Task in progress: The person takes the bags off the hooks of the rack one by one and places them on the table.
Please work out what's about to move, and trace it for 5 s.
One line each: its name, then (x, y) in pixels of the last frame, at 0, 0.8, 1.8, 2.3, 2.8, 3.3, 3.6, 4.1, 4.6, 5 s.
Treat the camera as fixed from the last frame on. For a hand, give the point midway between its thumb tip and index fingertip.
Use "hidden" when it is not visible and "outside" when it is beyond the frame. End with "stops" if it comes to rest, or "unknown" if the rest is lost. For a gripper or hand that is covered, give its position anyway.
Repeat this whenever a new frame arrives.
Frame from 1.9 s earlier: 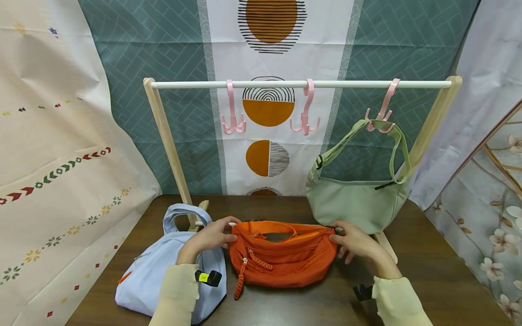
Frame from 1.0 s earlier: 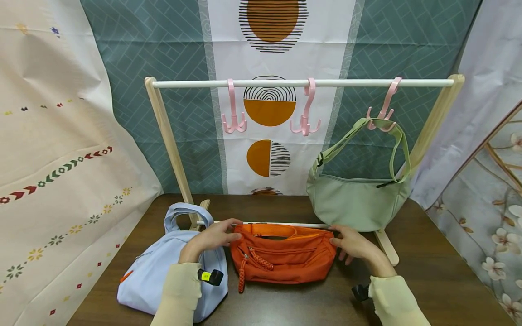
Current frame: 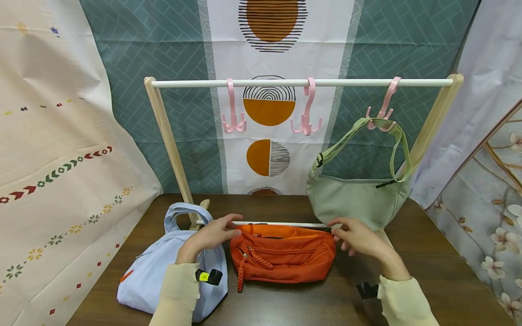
left hand: (239, 225) (242, 201) (252, 200) (279, 197) (294, 181) (313, 176) (326, 166) (337, 152) (346, 145) (344, 142)
right hand: (328, 229) (340, 208) (372, 189) (401, 150) (412, 108) (411, 85) (404, 77) (396, 76) (391, 76) (388, 78)

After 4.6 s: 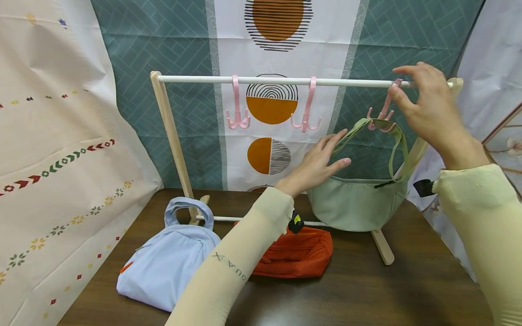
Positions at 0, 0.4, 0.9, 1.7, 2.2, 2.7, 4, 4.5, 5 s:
light green shoulder bag: (356, 201) (356, 201) (356, 203) (350, 202) (347, 198) (352, 195) (332, 208) (329, 211) (334, 215)
left hand: (347, 145) (345, 141) (340, 148) (339, 137) (366, 117) (385, 108) (367, 112) (362, 112) (332, 130)
right hand: (393, 78) (390, 79) (390, 81) (390, 81) (390, 82) (392, 82) (409, 95) (384, 182) (382, 196)

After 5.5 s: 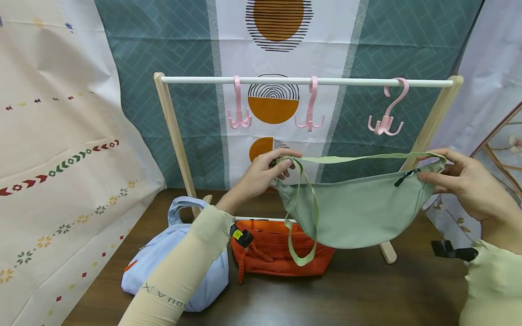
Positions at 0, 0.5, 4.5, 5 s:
light green shoulder bag: (357, 211) (367, 202) (403, 251) (401, 251)
left hand: (294, 158) (292, 163) (345, 217) (347, 214)
right hand: (419, 166) (438, 138) unknown

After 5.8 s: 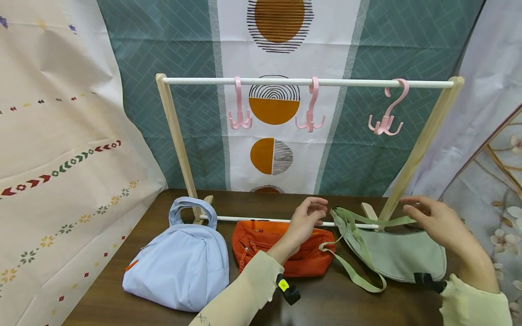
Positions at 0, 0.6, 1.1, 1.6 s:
left hand: (324, 207) (289, 195) (267, 189) unknown
right hand: (402, 204) (356, 202) (328, 202) unknown

